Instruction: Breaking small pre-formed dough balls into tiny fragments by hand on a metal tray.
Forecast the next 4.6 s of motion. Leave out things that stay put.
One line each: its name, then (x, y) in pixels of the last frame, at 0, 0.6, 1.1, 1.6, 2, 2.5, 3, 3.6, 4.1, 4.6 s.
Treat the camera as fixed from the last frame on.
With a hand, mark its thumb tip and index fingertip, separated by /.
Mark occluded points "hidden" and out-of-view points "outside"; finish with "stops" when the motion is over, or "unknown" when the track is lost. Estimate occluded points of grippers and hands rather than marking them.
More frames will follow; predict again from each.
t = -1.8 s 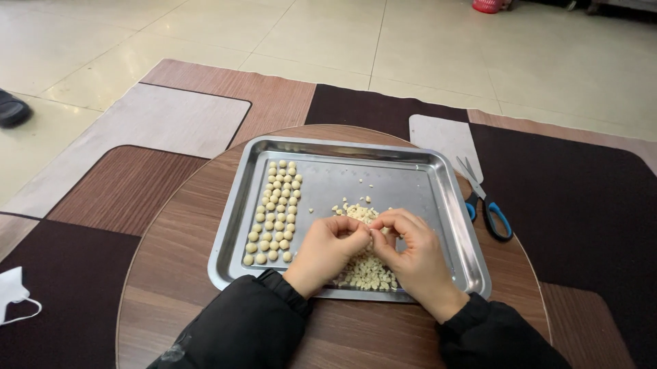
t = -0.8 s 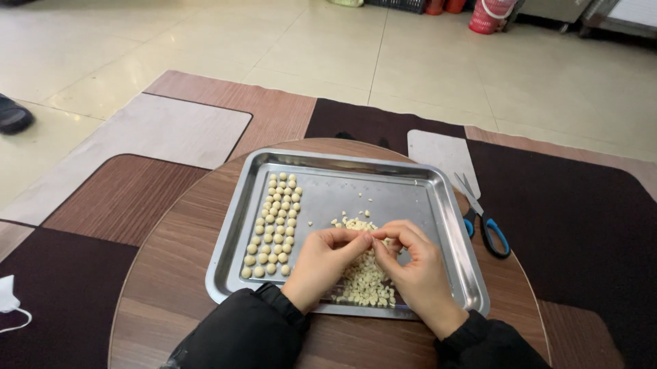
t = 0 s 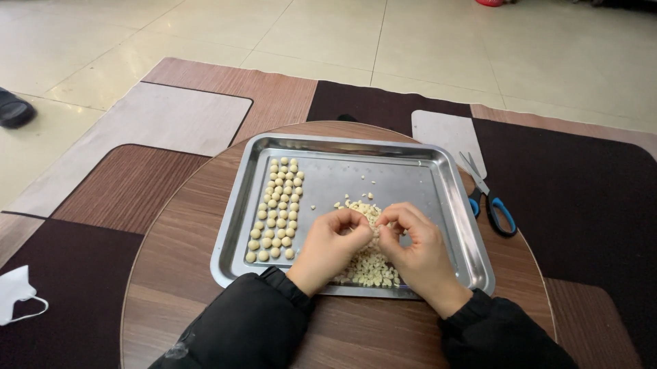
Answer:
small pale dough ball: (373, 228) (370, 219) (374, 229) (362, 214) (370, 217) (370, 226) (370, 218) (373, 230) (368, 219) hidden
left hand: (370, 230)/(370, 230) (364, 222)/(372, 227) (368, 235)/(370, 240) (357, 218)/(363, 223) (364, 220)/(370, 225) (366, 230)/(366, 233) (367, 220)/(368, 226) (365, 232)/(366, 238) (361, 223)/(356, 238) (339, 205)/(346, 199)
right hand: (375, 228)/(373, 227) (376, 233)/(371, 220) (373, 237)/(375, 233) (381, 228)/(383, 243) (373, 232)/(369, 217) (374, 232)/(371, 228) (373, 224)/(379, 217) (379, 229)/(378, 230) (383, 219)/(385, 232) (380, 228)/(371, 218)

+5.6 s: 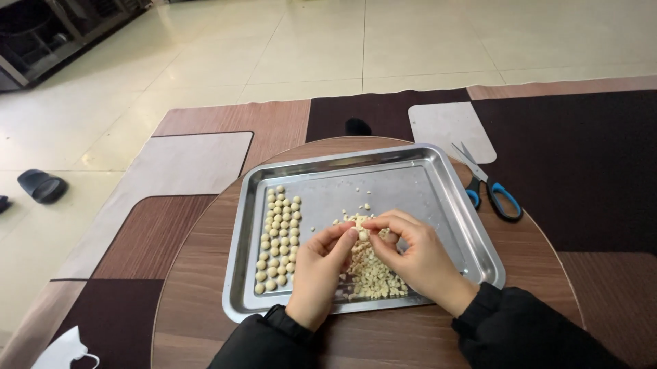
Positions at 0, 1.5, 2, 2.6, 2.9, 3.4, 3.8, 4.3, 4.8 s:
left hand: (352, 237)/(358, 229) (350, 239)/(358, 230) (357, 240)/(367, 230) (356, 241)/(365, 241) (358, 241)/(362, 235) (362, 248)/(367, 245) (357, 241)/(363, 235) (363, 245)/(368, 243) (358, 240)/(362, 238)
right hand: (372, 243)/(363, 232) (380, 235)/(374, 230) (373, 243)/(367, 238) (379, 234)/(377, 227) (377, 240)/(368, 229) (375, 242)/(374, 242) (377, 244)/(368, 234) (374, 244)/(371, 241) (377, 241)/(371, 236)

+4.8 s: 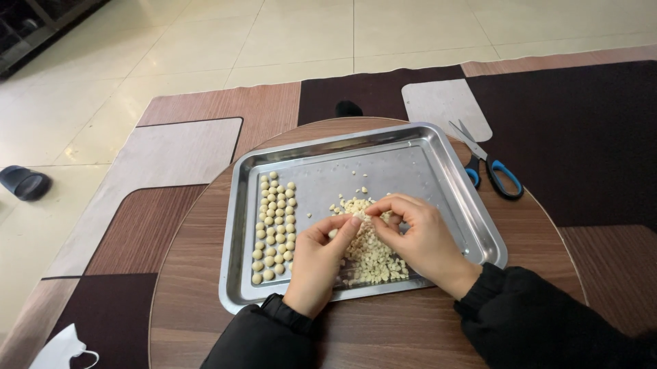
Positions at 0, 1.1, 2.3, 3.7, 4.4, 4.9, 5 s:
left hand: (355, 225)/(359, 223) (351, 223)/(357, 223) (351, 220)/(361, 223) (356, 225)/(360, 225) (356, 235)/(363, 236) (351, 223)/(358, 224) (349, 222)/(358, 224)
right hand: (375, 225)/(368, 221) (372, 222)/(373, 223) (367, 230)/(372, 227) (377, 224)/(374, 221) (368, 238)/(365, 233) (374, 223)/(382, 233) (369, 229)/(377, 229)

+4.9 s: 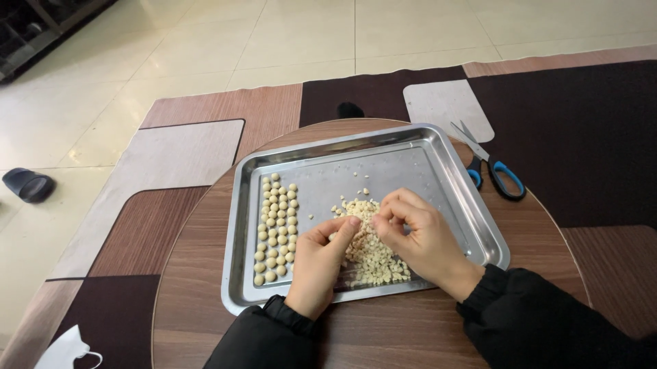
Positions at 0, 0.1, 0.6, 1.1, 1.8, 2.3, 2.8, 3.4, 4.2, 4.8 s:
small pale dough ball: (358, 219) (356, 219) (364, 232) (362, 222) (366, 233) (351, 224) (361, 224) (363, 226) (360, 223) (367, 233)
left hand: (352, 224)/(359, 224) (350, 223)/(359, 225) (359, 237)/(367, 238) (355, 228)/(361, 228) (358, 241)/(364, 242) (344, 225)/(357, 235) (343, 231)/(359, 228) (355, 227)/(361, 226) (352, 228)/(362, 232) (356, 238)/(361, 237)
right hand: (374, 223)/(382, 234) (370, 229)/(378, 230) (371, 239)/(368, 234) (376, 225)/(382, 237) (374, 235)/(373, 235) (371, 223)/(372, 225) (374, 226)/(365, 220) (371, 236)/(377, 234) (367, 234)/(362, 228) (375, 233)/(376, 233)

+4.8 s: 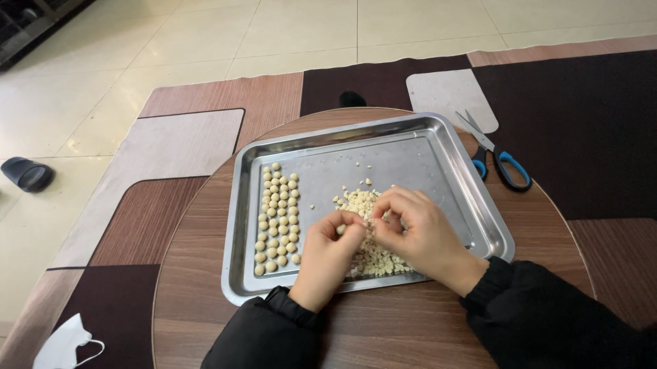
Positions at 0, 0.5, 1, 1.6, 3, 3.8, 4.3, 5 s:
small pale dough ball: (341, 230) (335, 226) (340, 223) (345, 220) (369, 216) stops
left hand: (358, 230)/(363, 229) (364, 218)/(360, 227) (358, 221)/(365, 223) (344, 224)/(361, 204) (362, 223)/(370, 222) (361, 220)/(364, 209) (364, 222)/(371, 222) (361, 223)/(370, 222)
right hand: (378, 224)/(378, 224) (373, 211)/(377, 210) (374, 209)/(373, 206) (374, 213)/(373, 208) (374, 220)/(374, 220) (374, 226)/(367, 202) (372, 225)/(370, 219) (374, 225)/(369, 216)

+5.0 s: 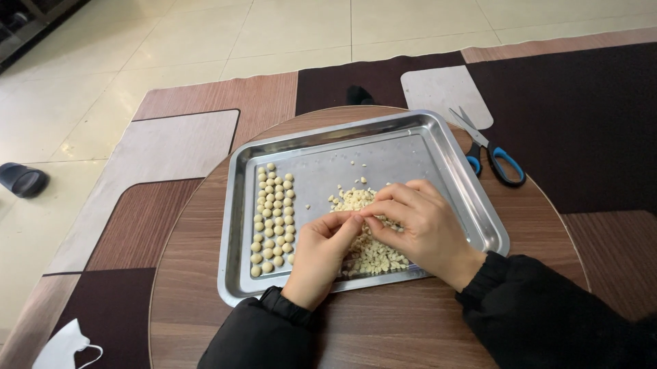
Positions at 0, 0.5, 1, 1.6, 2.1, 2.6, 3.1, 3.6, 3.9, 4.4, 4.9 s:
left hand: (356, 222)/(366, 221) (354, 217)/(362, 206) (354, 215)/(363, 211) (362, 221)/(368, 217) (359, 225)/(365, 223) (353, 216)/(360, 210) (358, 224)/(367, 226) (355, 217)/(361, 208) (355, 219)/(363, 211) (356, 222)/(366, 225) (352, 216)/(358, 209)
right hand: (368, 223)/(364, 215) (376, 215)/(377, 215) (372, 219)/(367, 211) (369, 220)/(363, 213) (375, 223)/(376, 223) (368, 222)/(368, 211) (369, 228)/(368, 223) (375, 219)/(382, 229) (369, 221)/(363, 206) (368, 224)/(363, 220) (383, 220)/(385, 231)

